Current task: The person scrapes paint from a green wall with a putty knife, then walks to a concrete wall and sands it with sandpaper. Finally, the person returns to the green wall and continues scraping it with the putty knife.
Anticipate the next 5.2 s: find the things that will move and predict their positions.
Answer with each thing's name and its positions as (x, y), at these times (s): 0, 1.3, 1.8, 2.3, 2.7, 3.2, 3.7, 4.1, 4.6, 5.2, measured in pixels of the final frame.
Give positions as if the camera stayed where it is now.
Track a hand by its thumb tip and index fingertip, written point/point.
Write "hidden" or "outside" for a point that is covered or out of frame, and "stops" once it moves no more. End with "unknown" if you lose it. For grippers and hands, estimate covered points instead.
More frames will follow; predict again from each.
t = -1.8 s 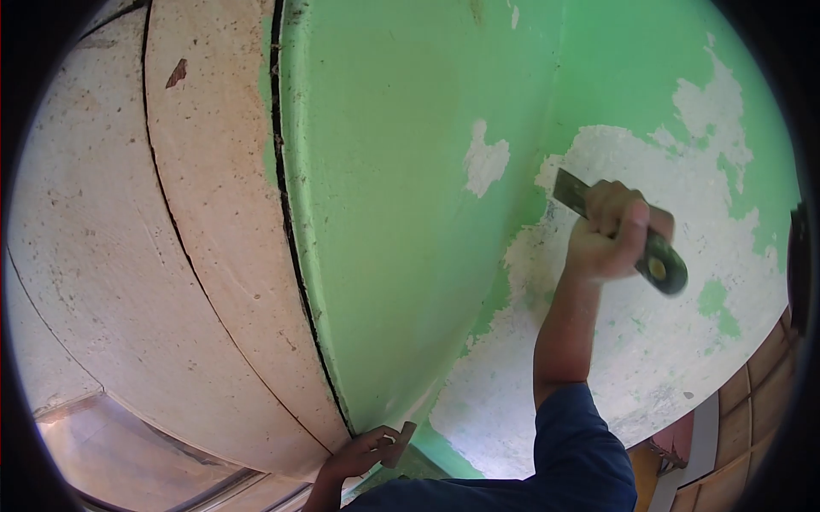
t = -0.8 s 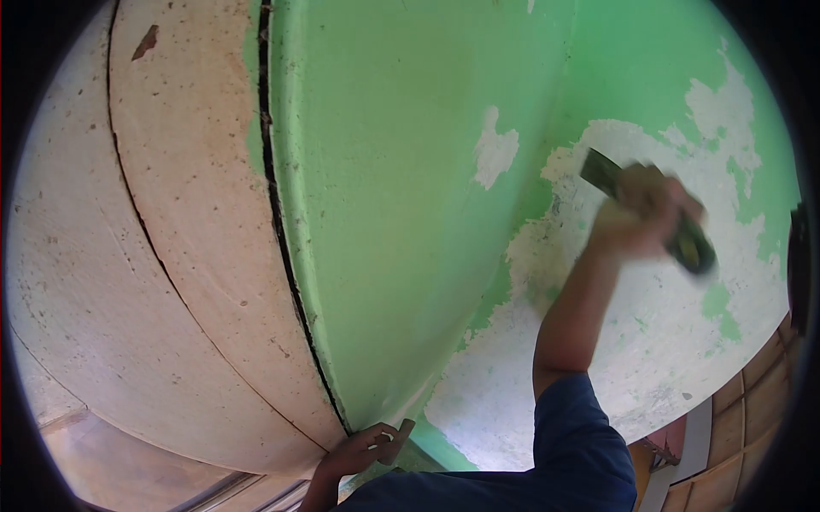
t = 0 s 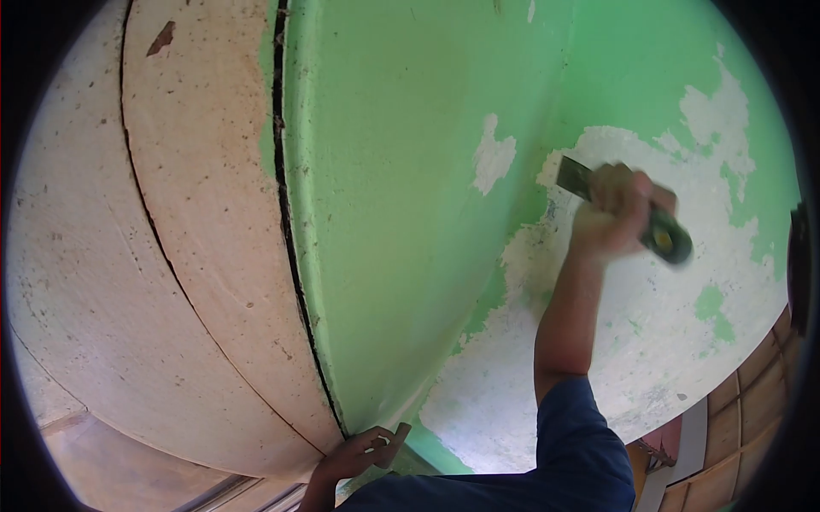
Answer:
narrow putty knife with green-black handle: (621, 209) hidden (661, 213) (624, 178) (643, 221) (621, 181) (617, 288) (454, 403) (493, 427) (597, 259)
left hand: (387, 451)/(392, 441) (390, 450)/(393, 441) (390, 449)/(393, 440) (390, 450)/(393, 440) (388, 451)/(393, 441) (390, 451)/(395, 441) (391, 450)/(396, 441) (396, 460)/(393, 452) (394, 465)/(388, 457) (387, 468)/(384, 458)
right hand: (639, 182)/(639, 191) (658, 172)/(657, 186) (678, 187)/(678, 205) (632, 145)/(635, 159) (664, 208)/(657, 217) (632, 144)/(629, 162) (662, 319)/(633, 286) (453, 400)/(452, 400) (497, 434)/(480, 431) (641, 312)/(594, 241)

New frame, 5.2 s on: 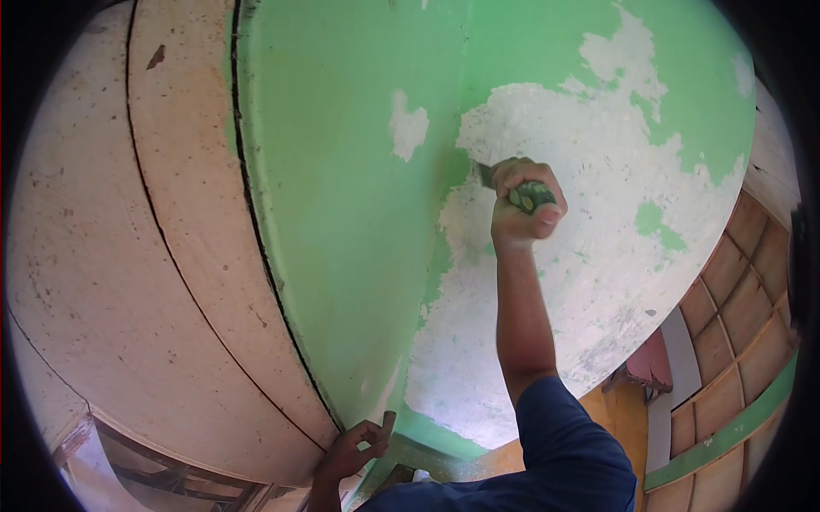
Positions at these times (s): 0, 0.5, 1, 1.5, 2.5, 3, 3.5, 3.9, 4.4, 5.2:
narrow putty knife with green-black handle: (515, 189) (513, 175) (442, 407) (473, 441) (470, 417) (448, 312) (462, 235) (480, 222) (467, 224) (463, 234)
wide flat scraper: (383, 431) (384, 432) (381, 441) (424, 467) (571, 411) (600, 354) (598, 356) (599, 357) (597, 368) (566, 429)
left hand: (387, 448)/(381, 440) (388, 448)/(382, 440) (384, 447)/(382, 443) (419, 450)/(428, 461) (483, 417)/(484, 416) (461, 321)/(444, 299) (472, 252)/(453, 235) (491, 239)/(470, 221) (478, 244)/(457, 230) (473, 248)/(454, 228)
right hand: (565, 220)/(512, 179) (574, 204)/(515, 165) (428, 407)/(434, 414) (463, 446)/(469, 444) (570, 411)/(572, 404) (601, 354)/(600, 350) (600, 355)/(598, 348) (602, 355)/(599, 347) (600, 366)/(598, 363) (569, 426)/(569, 428)

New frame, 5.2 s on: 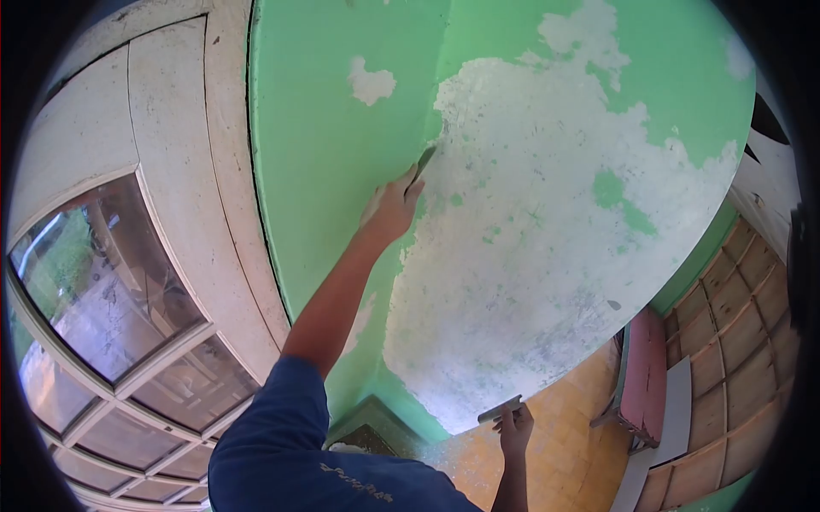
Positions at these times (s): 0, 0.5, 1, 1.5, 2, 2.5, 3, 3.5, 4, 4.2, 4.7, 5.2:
narrow putty knife with green-black handle: (418, 172) (408, 278) (390, 372) (369, 345) (378, 384) (527, 259) (550, 31) (525, 42) (541, 45) (526, 49) (538, 50) (521, 45)
wide flat scraper: (501, 410) (434, 408) (405, 388) (389, 357) (366, 339) (349, 349) (319, 356) (310, 354) stops
left hand: (421, 183)/(414, 168) (425, 286)/(420, 266) (402, 392)/(413, 375) (387, 356)/(389, 337) (361, 335)/(367, 338) (343, 347)/(348, 347) (316, 360)/(323, 350) (306, 359)/(313, 352) stops
right hand: (505, 407)/(504, 410) (441, 402)/(440, 408) (408, 382)/(410, 384) (360, 389)/(380, 385) (386, 400)/(389, 391) (585, 242)/(571, 236) outside/(589, 13) (561, 16)/(555, 31) (581, 30)/(583, 48) (552, 23)/(550, 36) (580, 32)/(577, 50) (545, 27)/(544, 34)

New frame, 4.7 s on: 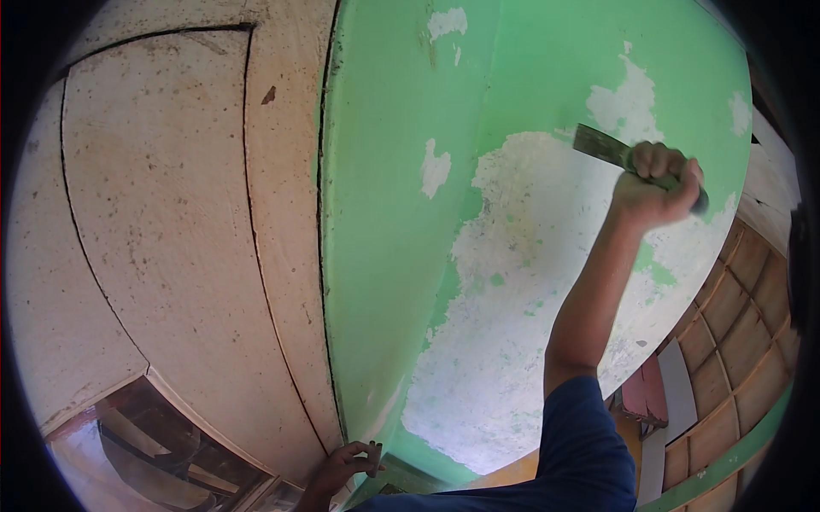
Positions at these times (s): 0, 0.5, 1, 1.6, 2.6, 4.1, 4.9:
narrow putty knife with green-black handle: (638, 164) (611, 146) (629, 168) (614, 160) (604, 163) (602, 166) (559, 139)
right hand: (681, 159)/(673, 174) (637, 132)/(637, 142) (676, 166)/(662, 182) (651, 146)/(639, 162) (642, 148)/(631, 162) (645, 163)/(628, 171) (600, 115)/(584, 134)

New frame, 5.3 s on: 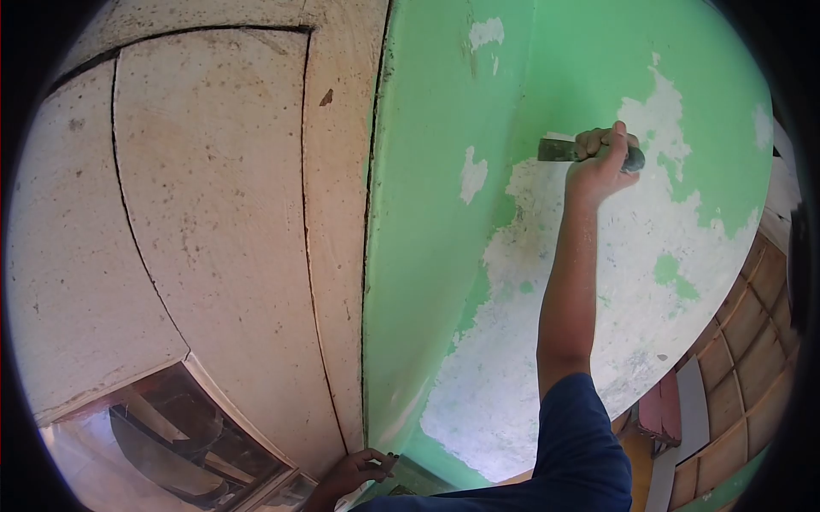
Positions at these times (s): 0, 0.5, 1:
narrow putty knife with green-black handle: (591, 154) (610, 167) (577, 155)
right hand: (618, 128)/(610, 145) (641, 149)/(630, 163) (600, 128)/(597, 140)

